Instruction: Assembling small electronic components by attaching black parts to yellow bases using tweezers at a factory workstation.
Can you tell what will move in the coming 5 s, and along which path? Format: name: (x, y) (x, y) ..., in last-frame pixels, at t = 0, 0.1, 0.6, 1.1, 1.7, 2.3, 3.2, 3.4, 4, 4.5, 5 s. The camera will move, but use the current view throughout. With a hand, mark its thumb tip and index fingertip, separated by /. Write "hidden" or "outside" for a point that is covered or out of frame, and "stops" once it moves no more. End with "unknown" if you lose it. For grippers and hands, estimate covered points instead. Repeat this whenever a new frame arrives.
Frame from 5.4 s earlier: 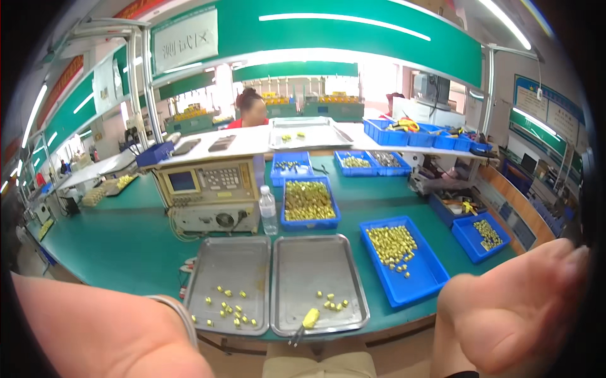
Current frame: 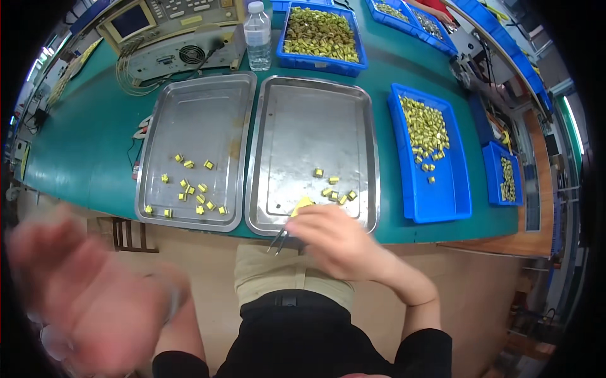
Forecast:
black tweezers with yellow taped handle: (293, 222) (297, 219) (321, 199) (341, 183) (337, 193) (330, 198) (326, 199) (326, 199) (327, 198) stops
small yellow electronic component: (318, 173) (318, 173) (317, 176) (312, 175) (301, 187) (308, 193) (306, 195) (306, 195) (300, 190) (294, 192) (288, 193)
small yellow electronic component: (327, 192) (327, 192) (327, 192) (327, 192) (327, 192) (327, 192) (327, 192) (327, 192) (327, 192) (312, 181) (307, 182)
right hand: (315, 247)/(289, 228) (296, 242)/(272, 229) (331, 209)/(328, 192) (348, 169)/(341, 159) (332, 197)/(333, 179) (325, 201)/(325, 186) (322, 203)/(323, 189) (321, 204)/(323, 189) (324, 202)/(324, 189) (327, 198)/(330, 183) (325, 198)/(326, 185)

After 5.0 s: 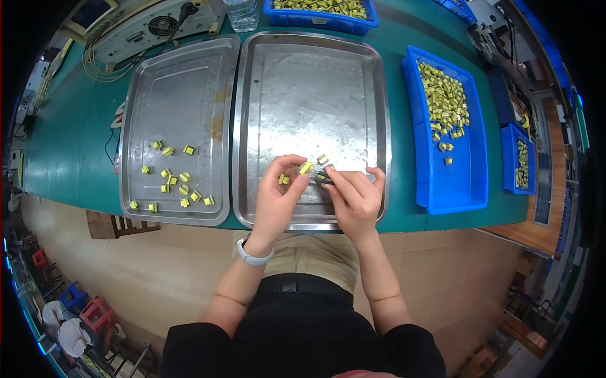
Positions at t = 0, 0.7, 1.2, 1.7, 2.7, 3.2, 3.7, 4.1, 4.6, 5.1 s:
black tweezers with yellow taped handle: (332, 181) (331, 182) (331, 183) (330, 185) (351, 180) (331, 182) (332, 181) (332, 182) stops
small yellow electronic component: (283, 180) (282, 179) (281, 180) (287, 180) (297, 182) (291, 185) (287, 185) hidden hidden hidden
small yellow electronic component: (306, 167) (306, 172) (305, 170) (302, 178) (297, 175) (294, 173) (289, 175) (288, 174) hidden hidden
small yellow electronic component: hidden hidden hidden hidden (318, 175) (307, 171) (306, 172) (304, 169) (303, 180) (302, 180)
left hand: (310, 177)/(304, 160) (314, 183)/(302, 166) (305, 175)/(307, 160) (293, 171)/(312, 164) (317, 181)/(312, 173) (307, 179)/(310, 158) (308, 183)/(304, 161) (304, 177)/(303, 157) (291, 172)/(306, 172) (292, 172)/(307, 172)
right hand: (328, 184)/(329, 169) (328, 184)/(328, 171) (328, 185)/(328, 171) (324, 187)/(324, 172) (338, 177)/(345, 160) (327, 186)/(326, 167) (326, 186)/(328, 169) (327, 186)/(328, 169) (325, 189)/(325, 176) (324, 188)/(325, 177)

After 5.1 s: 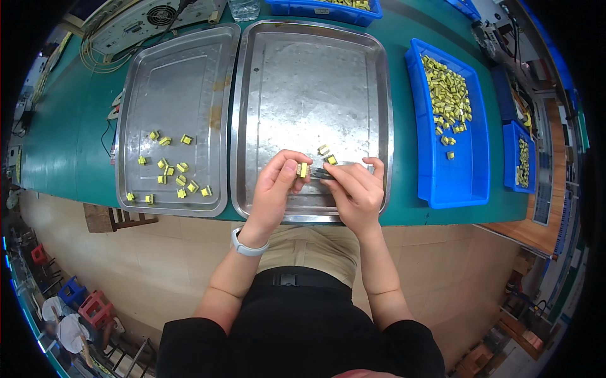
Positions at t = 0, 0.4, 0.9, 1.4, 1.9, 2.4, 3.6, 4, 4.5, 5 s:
black tweezers with yellow taped handle: (330, 177) (333, 175) (352, 173) (346, 174) (336, 177) (338, 177) (331, 178) (341, 177) (336, 164) (338, 186)
small yellow electronic component: (303, 170) (300, 167) (315, 178) (290, 170) (275, 170) (278, 168) (281, 167) (276, 163) hidden hidden
small yellow electronic component: (329, 173) (329, 173) (329, 173) (323, 173) (307, 166) (309, 163) (305, 173) (299, 169) hidden hidden
small yellow electronic component: (331, 160) (331, 160) (331, 160) (331, 160) (331, 160) (331, 160) (331, 160) (331, 160) (328, 168) (325, 176)
left hand: (292, 162)/(308, 162) (290, 159)/(306, 165) (329, 185)/(317, 176) (322, 179)/(302, 170) (314, 177)/(287, 172) (306, 166)/(290, 169) (293, 160)/(299, 162) (287, 155)/(298, 157) (275, 152)/(288, 158) (325, 183)/(329, 173)
right hand: (325, 179)/(326, 168) (329, 177)/(329, 165) (339, 172)/(344, 157) (336, 175)/(340, 159) (329, 180)/(330, 164) (331, 179)/(331, 164) (326, 179)/(327, 169) (329, 175)/(330, 162) (332, 169)/(334, 156) (329, 185)/(333, 168)

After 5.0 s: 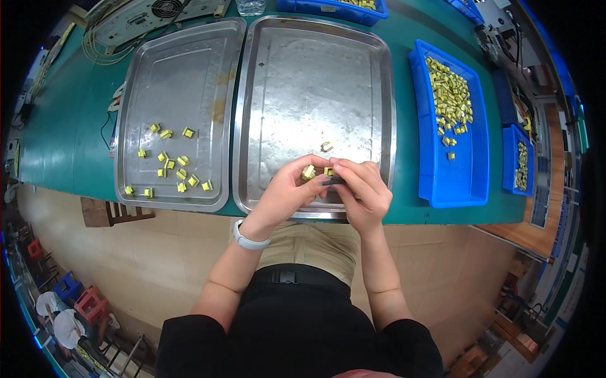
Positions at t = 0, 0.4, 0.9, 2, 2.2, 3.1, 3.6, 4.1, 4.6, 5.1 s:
black tweezers with yellow taped handle: (341, 182) (336, 167) (335, 168) (338, 171) (332, 174) (324, 153) (338, 171) (343, 168) (331, 168) (330, 166)
small yellow electronic component: (329, 172) (310, 156) (311, 159) (304, 164) (307, 166) hidden hidden hidden hidden hidden
small yellow electronic component: (327, 146) (327, 146) (327, 146) (327, 146) (327, 146) (324, 149) (326, 166) (306, 156) stops
left hand: (327, 179)/(331, 170) (315, 170)/(309, 149) (318, 171)/(311, 150) (294, 157)/(305, 152) (294, 156)/(310, 157) (276, 148)/(285, 143) (316, 167)/(321, 151) (306, 164)/(310, 146) stops
right hand: (331, 182)/(336, 165) (334, 173)/(334, 152) (332, 173)/(334, 155) (331, 175)/(332, 154) (328, 178)/(327, 158) (325, 159)/(325, 142) (332, 174)/(332, 154) (332, 173)/(335, 150) (327, 173)/(327, 154) (328, 171)/(329, 154)

